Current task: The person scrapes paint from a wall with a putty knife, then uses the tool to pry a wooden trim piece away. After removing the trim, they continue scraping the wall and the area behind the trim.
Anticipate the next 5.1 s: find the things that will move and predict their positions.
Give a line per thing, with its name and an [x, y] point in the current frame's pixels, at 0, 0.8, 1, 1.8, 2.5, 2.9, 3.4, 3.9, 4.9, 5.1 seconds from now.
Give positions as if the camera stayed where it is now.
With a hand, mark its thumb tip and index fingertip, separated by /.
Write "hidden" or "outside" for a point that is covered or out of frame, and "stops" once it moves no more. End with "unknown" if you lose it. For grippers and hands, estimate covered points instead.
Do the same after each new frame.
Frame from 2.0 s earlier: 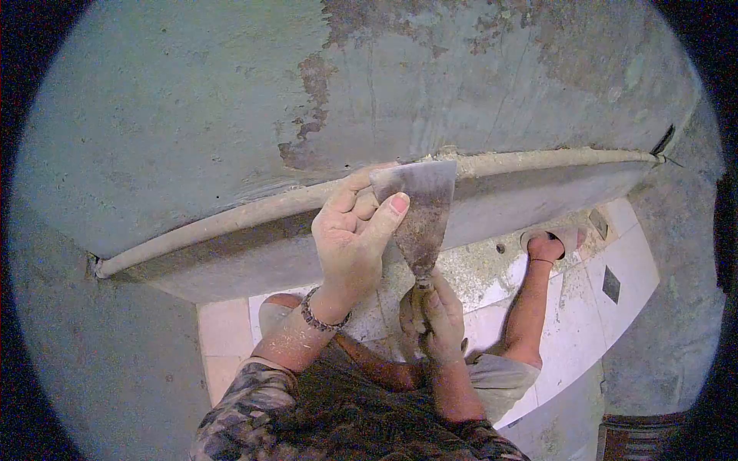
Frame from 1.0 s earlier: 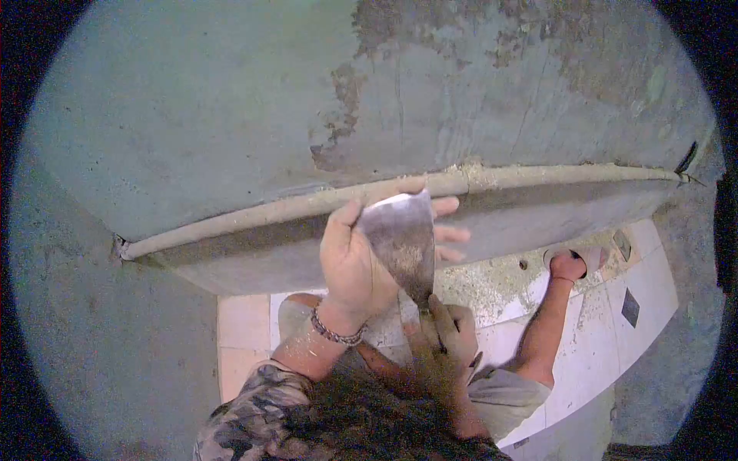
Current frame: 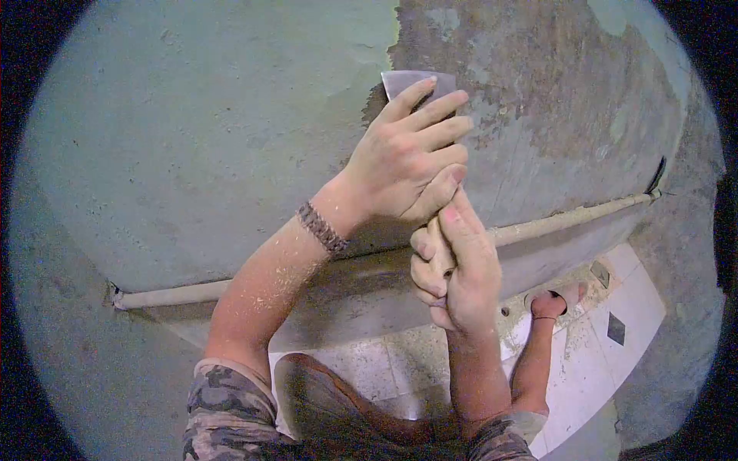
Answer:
putty knife with wooden handle: [430, 173] [437, 176] [438, 163] [445, 131] [452, 74] [458, 67] [457, 97] outside outside outside
left hand: [460, 176]/[446, 161] [463, 172]/[450, 164] [467, 153]/[454, 149] [475, 111]/[463, 114] [484, 48]/[471, 57] [486, 42]/[478, 55] [487, 72]/[475, 85] outside outside outside

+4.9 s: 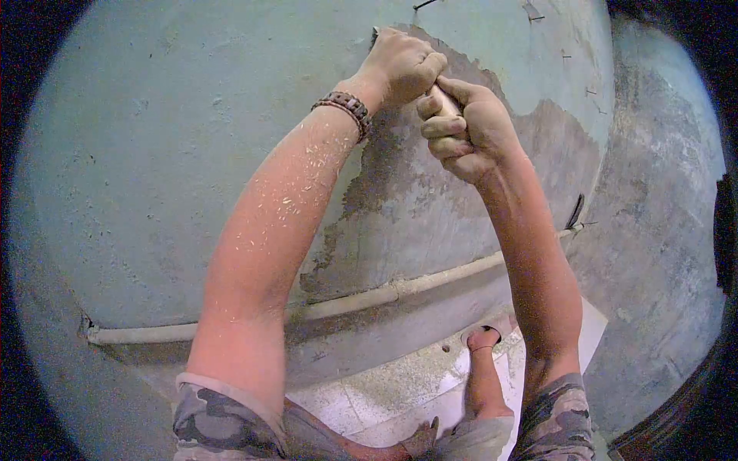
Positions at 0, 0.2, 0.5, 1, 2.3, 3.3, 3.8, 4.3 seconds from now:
putty knife with wooden handle: [423, 75] [417, 74] [423, 70] [411, 176] [391, 236] [391, 232] [394, 213] [394, 216]
left hand: [434, 71]/[420, 74] [423, 75]/[424, 66] [429, 63]/[420, 65] [420, 171]/[417, 163] [408, 227]/[403, 226] [408, 223]/[403, 220] [411, 202]/[407, 199] [414, 201]/[407, 201]
right hand: [440, 79]/[430, 84] [435, 82]/[423, 88] [435, 73]/[425, 83] [429, 185]/[419, 200] [409, 251]/[392, 245] [408, 245]/[389, 232] [411, 224]/[394, 215] [410, 229]/[392, 212]

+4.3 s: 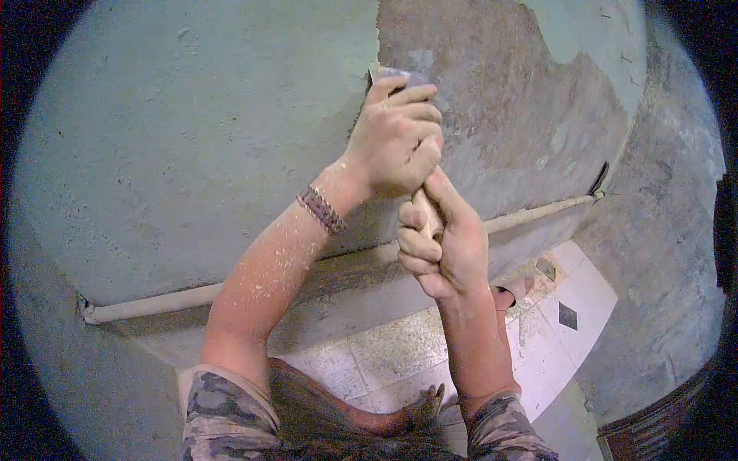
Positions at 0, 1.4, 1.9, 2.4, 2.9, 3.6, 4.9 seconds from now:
putty knife with wooden handle: [414, 159] [417, 143] [423, 91] [433, 77] [423, 48] outside [373, 223]
left hand: [440, 140]/[430, 140] [439, 121]/[434, 128] [450, 82]/[431, 85] [447, 65]/[429, 72] [445, 28]/[435, 35] outside [388, 227]/[379, 224]
right hand: [435, 177]/[410, 154] [442, 150]/[425, 163] [448, 98]/[436, 113] [458, 89]/[439, 103] [443, 57]/[434, 66] outside [391, 250]/[370, 254]

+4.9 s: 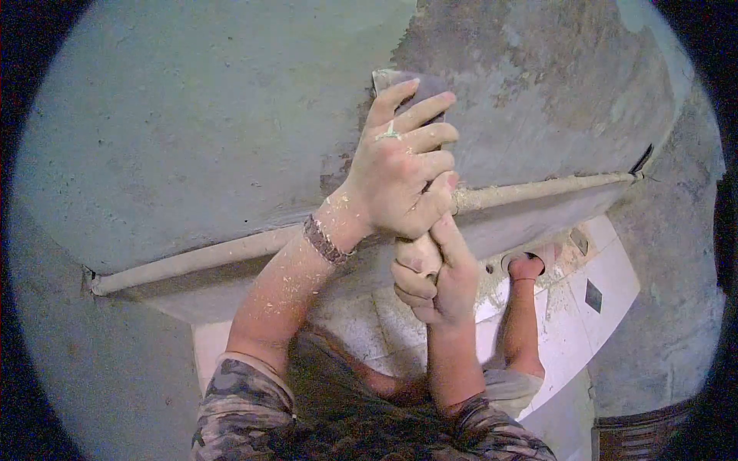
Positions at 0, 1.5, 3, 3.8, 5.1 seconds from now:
putty knife with wooden handle: [420, 175] [422, 294] [441, 185] [383, 182] [358, 191]
left hand: [441, 182]/[428, 177] [428, 310]/[437, 287] [452, 238]/[434, 185] [414, 271]/[412, 206] [393, 273]/[368, 190]
right hand: [441, 212]/[414, 216] [431, 316]/[424, 298] [465, 186]/[471, 166] [407, 182]/[420, 171] [398, 207]/[409, 175]

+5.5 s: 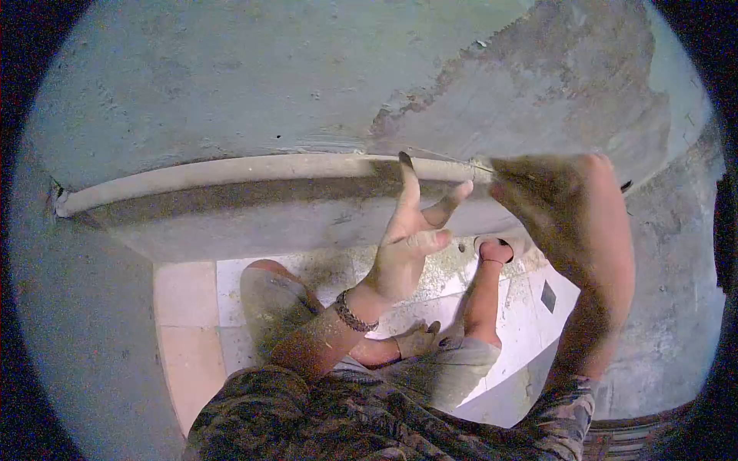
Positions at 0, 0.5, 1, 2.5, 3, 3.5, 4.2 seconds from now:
putty knife with wooden handle: [470, 165] [471, 252] [482, 284] [578, 175] [551, 170] [565, 171] [577, 181]
left hand: [446, 236]/[414, 155] [417, 226]/[425, 213] [471, 216]/[479, 197] [551, 231]/[546, 197] [562, 194]/[564, 178] [573, 196]/[572, 176] [570, 183]/[575, 185]
right hand: [507, 194]/[509, 170] [483, 286]/[490, 265] [480, 293]/[484, 277] [587, 174]/[587, 171] [567, 168]/[568, 167] [579, 166]/[581, 165] [595, 166]/[595, 163]

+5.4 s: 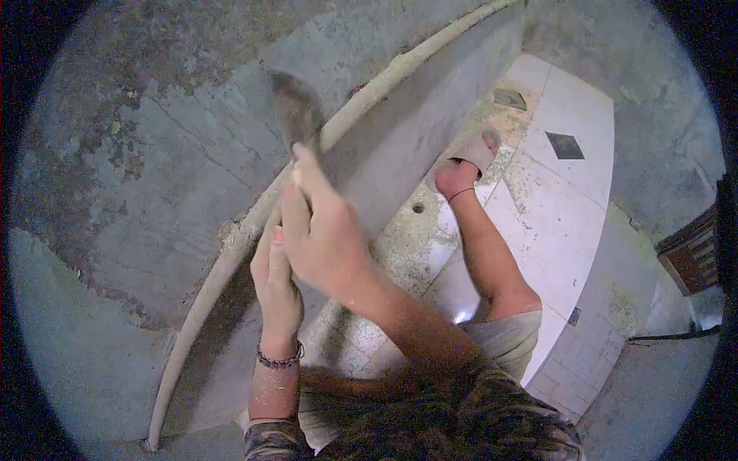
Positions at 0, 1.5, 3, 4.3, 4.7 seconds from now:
putty knife with wooden handle: [300, 136] [371, 43] [430, 18] [330, 67] [345, 40]
left hand: [276, 227]/[283, 198] [263, 262]/[271, 216] [284, 272]/[280, 217] [313, 163]/[307, 154] [318, 153]/[312, 148]
right hand: [310, 155]/[320, 130] [352, 52]/[361, 52] [392, 24]/[394, 32] [315, 16]/[343, 25] outside

